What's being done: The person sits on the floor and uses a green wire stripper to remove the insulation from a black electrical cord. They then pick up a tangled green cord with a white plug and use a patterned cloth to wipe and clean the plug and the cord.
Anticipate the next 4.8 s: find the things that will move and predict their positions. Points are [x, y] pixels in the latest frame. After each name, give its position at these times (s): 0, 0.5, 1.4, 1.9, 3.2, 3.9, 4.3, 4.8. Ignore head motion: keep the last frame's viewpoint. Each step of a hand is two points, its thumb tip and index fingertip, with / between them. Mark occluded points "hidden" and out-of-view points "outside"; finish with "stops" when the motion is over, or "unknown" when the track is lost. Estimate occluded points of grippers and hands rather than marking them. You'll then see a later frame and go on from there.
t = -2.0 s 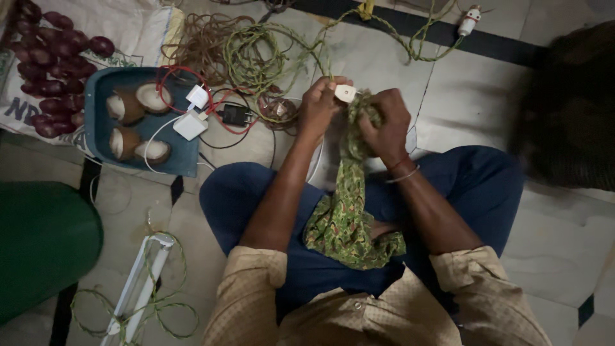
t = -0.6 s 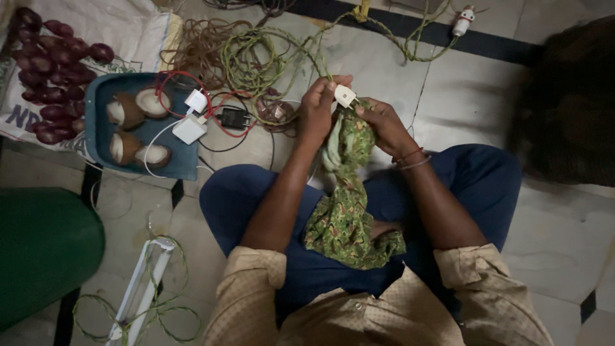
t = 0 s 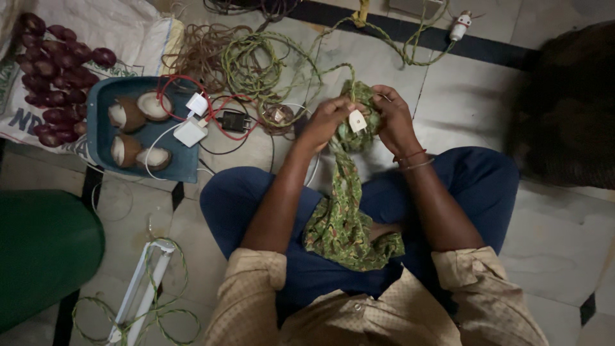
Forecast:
green patterned cloth: [346, 202] [345, 202] [349, 200] [348, 201] [340, 187] stops
left hand: [350, 104]/[359, 107] [337, 97]/[332, 85] [362, 134]/[346, 129] [350, 121]/[361, 108] [336, 107]/[339, 87] [334, 100]/[332, 78] [348, 108]/[346, 104] [340, 99]/[343, 102]
right hand: [377, 98]/[375, 91] [351, 113]/[357, 98] [410, 79]/[413, 74] [409, 80]/[413, 74] [417, 75]/[421, 67] [363, 109]/[368, 93] [355, 113]/[358, 96] [349, 122]/[355, 107]

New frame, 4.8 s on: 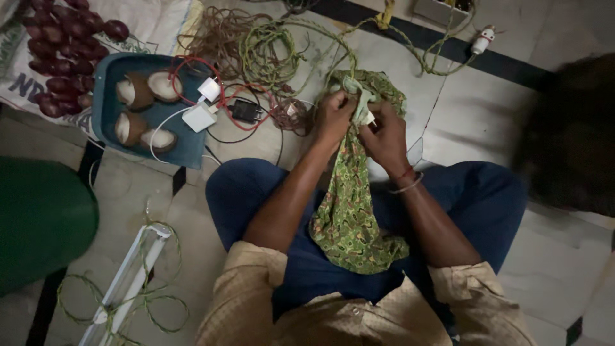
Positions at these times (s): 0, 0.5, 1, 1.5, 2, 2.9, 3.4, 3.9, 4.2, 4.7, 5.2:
green patterned cloth: [349, 190] [352, 193] [350, 189] [350, 186] [349, 183] [345, 182] [337, 179] [336, 178] [335, 177] [335, 179] [344, 187]
left hand: [356, 99]/[358, 103] [352, 103]/[356, 101] [356, 106]/[357, 102] [337, 90]/[342, 81] [324, 81]/[328, 74] [343, 98]/[341, 86] [303, 83]/[303, 76] [293, 73]/[296, 70] [290, 73]/[294, 69] [307, 80]/[306, 70] [367, 116]/[368, 103]
right hand: [364, 123]/[371, 109] [372, 128]/[376, 118] [368, 123]/[366, 121] [375, 138]/[379, 132] [388, 138]/[393, 137] [367, 149]/[370, 147] [374, 150]/[362, 136] [375, 134]/[383, 120] [376, 131]/[383, 122] [372, 140]/[377, 128] [367, 146]/[364, 133]

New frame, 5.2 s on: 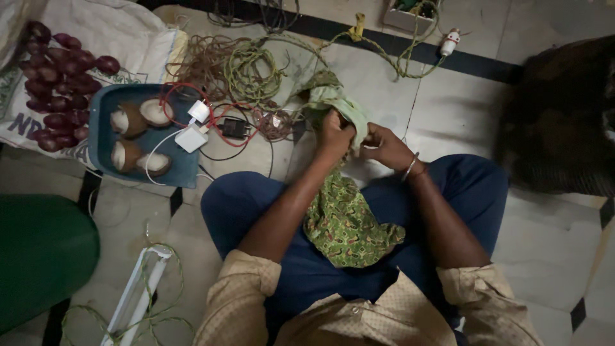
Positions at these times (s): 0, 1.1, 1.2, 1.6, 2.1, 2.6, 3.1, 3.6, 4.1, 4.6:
green patterned cloth: [338, 195] [333, 184] [334, 184] [331, 184] [333, 187] [337, 191] [342, 180] stops
tangled green cord with white plug: [254, 73] [254, 73] [255, 72] [257, 66] [260, 69] [266, 68] [262, 70] stops
left hand: [355, 124]/[355, 112] [298, 94]/[301, 86] [297, 93]/[299, 84] [280, 88]/[284, 86] [298, 101]/[303, 100] [310, 106]/[312, 106] [349, 115]/[349, 111] [349, 117]/[351, 111] [318, 103]/[320, 95] [297, 95]/[297, 93]
right hand: [357, 153]/[353, 141] [394, 120]/[400, 131] [399, 115]/[405, 127] [417, 105]/[420, 118] [390, 128]/[390, 124] [325, 125]/[323, 114] [400, 95]/[423, 69] [364, 122]/[368, 126] [363, 122]/[375, 129] [406, 109]/[423, 122]

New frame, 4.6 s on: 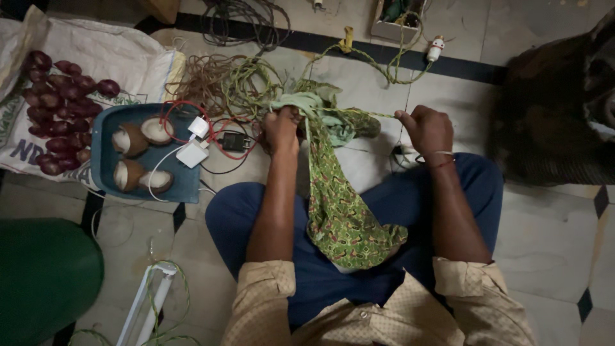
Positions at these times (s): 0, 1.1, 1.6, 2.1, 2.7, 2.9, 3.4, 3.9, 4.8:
left hand: [289, 107]/[288, 105] [324, 120]/[324, 113] [289, 106]/[288, 103] [329, 115]/[329, 104] [337, 120]/[335, 106] [338, 122]/[334, 108] [332, 121]/[328, 113] [292, 107]/[293, 105] [333, 126]/[328, 122]
right hand: [396, 114]/[413, 126] [357, 133]/[358, 134] [405, 111]/[411, 118] [395, 129]/[403, 116] [353, 139]/[357, 128] [349, 141]/[350, 128] [348, 139]/[344, 131] [343, 139]/[341, 134] [345, 137]/[346, 131]

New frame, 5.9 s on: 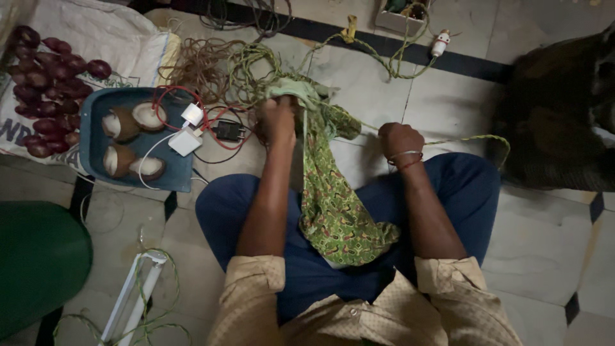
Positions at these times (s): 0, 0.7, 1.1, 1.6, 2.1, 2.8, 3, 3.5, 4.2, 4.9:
green patterned cloth: [328, 187] [329, 191] [330, 187] [329, 188] [332, 191] [335, 195] [338, 193] [341, 184] stops
tangled green cord with white plug: [255, 71] [269, 75] [264, 70] [238, 64] [274, 80] [278, 81] [276, 80] [281, 79] [280, 79] [288, 76]
left hand: [287, 95]/[290, 95] [337, 115]/[338, 107] [288, 91]/[284, 88] [307, 103]/[305, 103] [346, 123]/[344, 117] [339, 137]/[328, 107] [353, 149]/[355, 139] [326, 117]/[327, 116] [299, 102]/[297, 107] [294, 95]/[301, 95]
right hand: [383, 137]/[382, 136] [352, 131]/[349, 127] [345, 128]/[345, 125] [342, 129]/[344, 129] [359, 120]/[359, 113] [354, 116]/[355, 113] [356, 114]/[356, 111] [386, 107]/[383, 102] [382, 112]/[380, 113] [377, 107]/[380, 122]

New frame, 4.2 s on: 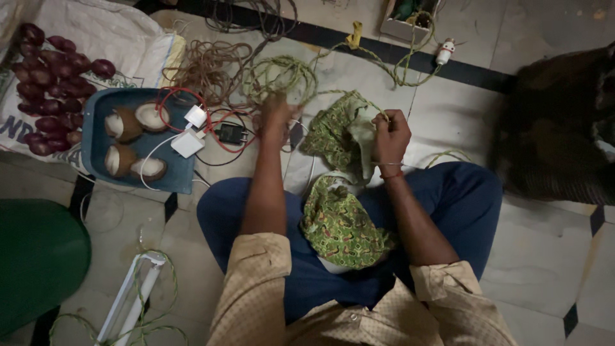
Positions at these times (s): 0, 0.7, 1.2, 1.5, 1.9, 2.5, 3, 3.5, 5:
tangled green cord with white plug: [281, 82] [288, 79] [290, 79] [290, 77] [228, 35] [271, 43] stops
left hand: [299, 105]/[298, 109] [294, 98]/[301, 98] [296, 100]/[303, 95] [297, 98]/[303, 94] [219, 59]/[217, 54] [347, 138]/[337, 124] [315, 138]/[309, 129] [335, 115]/[330, 118] [336, 160]/[338, 151]
right hand: [382, 116]/[380, 118] [377, 112]/[379, 126] [374, 112]/[377, 125] [373, 112]/[376, 125] [377, 109]/[380, 121] [379, 107]/[384, 119] [389, 104]/[386, 120] [357, 118]/[361, 119] [401, 107]/[402, 103]

